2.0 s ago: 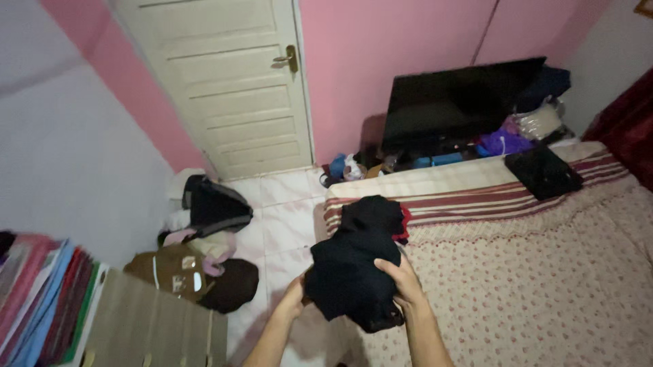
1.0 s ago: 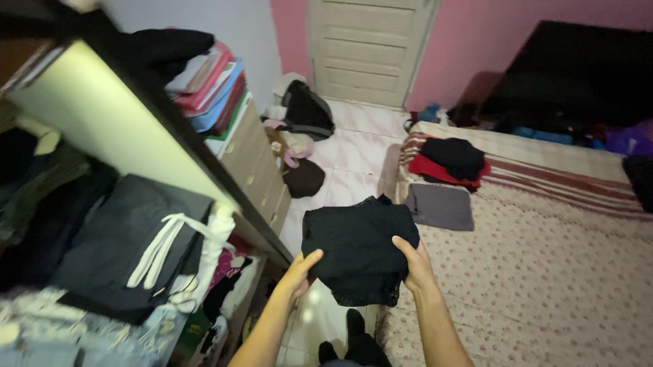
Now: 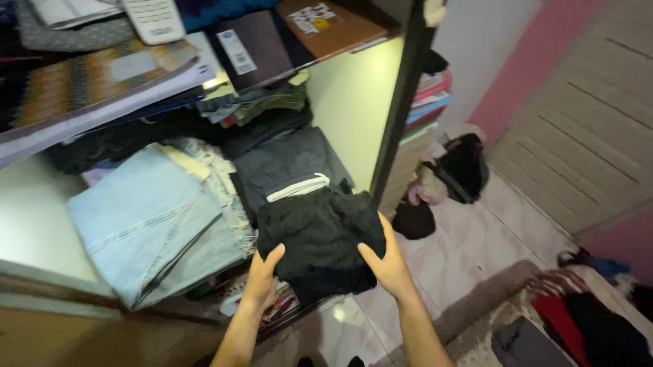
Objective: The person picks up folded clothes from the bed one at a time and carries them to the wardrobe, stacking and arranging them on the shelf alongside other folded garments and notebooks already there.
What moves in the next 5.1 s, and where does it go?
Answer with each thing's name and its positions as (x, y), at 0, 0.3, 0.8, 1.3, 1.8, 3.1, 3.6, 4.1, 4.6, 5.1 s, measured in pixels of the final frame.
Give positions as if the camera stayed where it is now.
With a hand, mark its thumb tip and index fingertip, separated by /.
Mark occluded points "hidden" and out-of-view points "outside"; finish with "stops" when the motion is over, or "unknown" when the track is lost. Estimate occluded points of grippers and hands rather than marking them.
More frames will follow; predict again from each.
folded black garment: (320, 245) (296, 201) (282, 174) (288, 170) (290, 172) (284, 165) stops
folded gray trousers: (529, 347) (529, 347) (529, 347) (529, 347) (529, 347) (529, 347) (529, 347) (529, 347) outside outside
left hand: (280, 247)/(283, 229) (257, 202)/(251, 185) (252, 172)/(226, 165) (290, 166)/(269, 141) (288, 172)/(269, 152) (423, 329)/(442, 314) (463, 330)/(478, 317) (507, 339)/(504, 335) (535, 361)/(537, 349) outside
right hand: (362, 246)/(374, 212) (335, 194)/(348, 162) (315, 152)/(326, 124) (291, 147)/(297, 120) (297, 147)/(301, 130) (458, 344)/(490, 332) outside outside outside outside

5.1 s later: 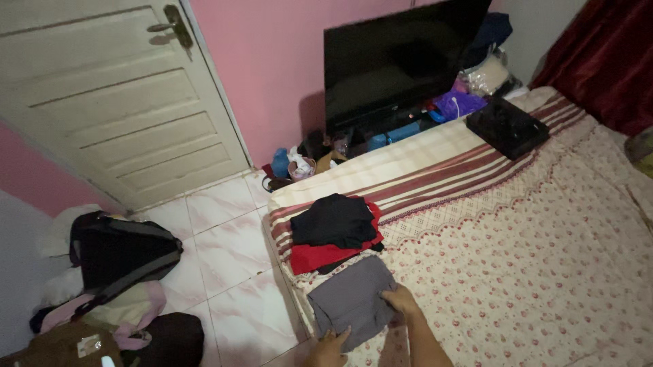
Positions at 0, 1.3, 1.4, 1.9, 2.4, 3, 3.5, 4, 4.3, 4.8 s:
folded gray trousers: (352, 302) outside outside outside hidden hidden hidden hidden hidden hidden
left hand: (355, 358)/(357, 318) outside outside unknown
right hand: (369, 284)/(376, 279) outside outside outside unknown

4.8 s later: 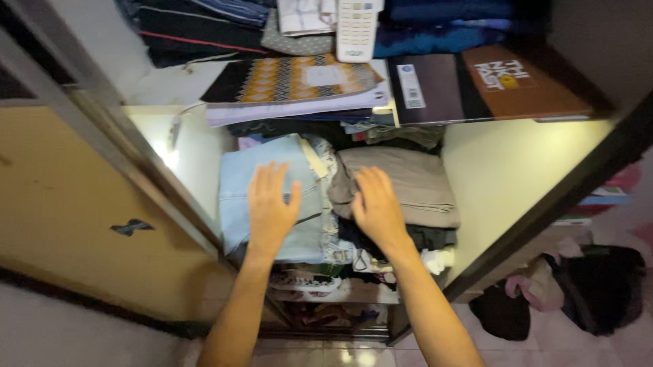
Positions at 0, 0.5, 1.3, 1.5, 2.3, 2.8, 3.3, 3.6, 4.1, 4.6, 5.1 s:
light denim shorts with cream waistband: (281, 199) (273, 198) (274, 215) (284, 228) (362, 310) outside outside outside outside outside outside
left hand: (299, 187)/(287, 166) (254, 182)/(214, 170) (248, 198)/(240, 180) (243, 213)/(249, 195) (334, 292)/(348, 261) outside/(453, 362) outside outside outside outside outside
right hand: (358, 195)/(359, 175) (292, 219)/(291, 182) (329, 235)/(339, 205) (360, 249)/(353, 239) (405, 338)/(401, 318) outside outside outside outside outside outside

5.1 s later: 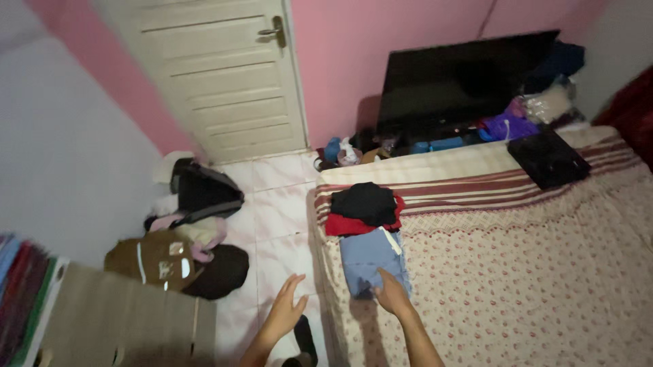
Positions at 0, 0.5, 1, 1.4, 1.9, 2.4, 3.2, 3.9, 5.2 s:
left hand: (307, 296)/(304, 275) (233, 353)/(220, 327) outside outside unknown
right hand: (371, 284)/(376, 261) (285, 319)/(277, 288) outside outside unknown

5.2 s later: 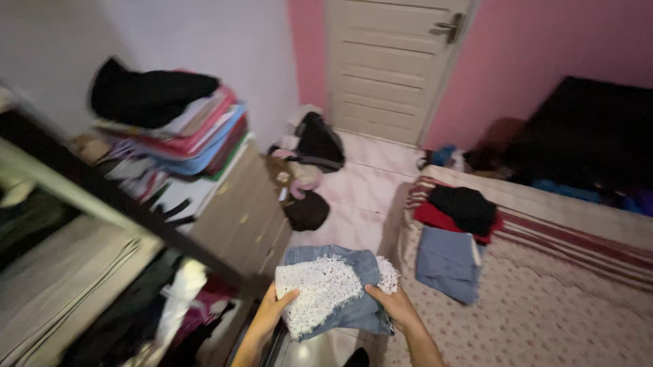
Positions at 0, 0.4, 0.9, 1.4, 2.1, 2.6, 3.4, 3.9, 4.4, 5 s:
denim shorts with white lace panel: (332, 292) (396, 292) (438, 298) (449, 260) stops
left hand: (298, 289)/(295, 273) (381, 266)/(377, 253) (432, 271)/(435, 269) (454, 240)/(457, 236) (425, 237)/(426, 227) (393, 243)/(395, 219) (285, 292)/(274, 268) outside outside outside
right hand: (366, 285)/(365, 273) (429, 298)/(430, 297) (471, 301)/(478, 301) (480, 255)/(489, 254) (485, 272)/(506, 268) (453, 268)/(475, 248) (312, 275)/(312, 242) outside/(153, 351) outside outside

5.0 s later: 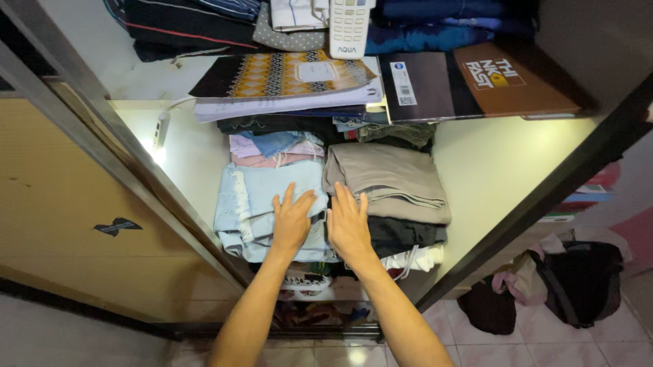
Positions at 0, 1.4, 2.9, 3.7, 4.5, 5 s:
pale blue shorts with white trim: (270, 204) (286, 213) outside outside outside outside
left hand: (304, 213)/(315, 193) (262, 247)/(278, 235) outside outside outside outside
right hand: (328, 213)/(333, 198) (325, 214)/(327, 193) outside outside outside outside

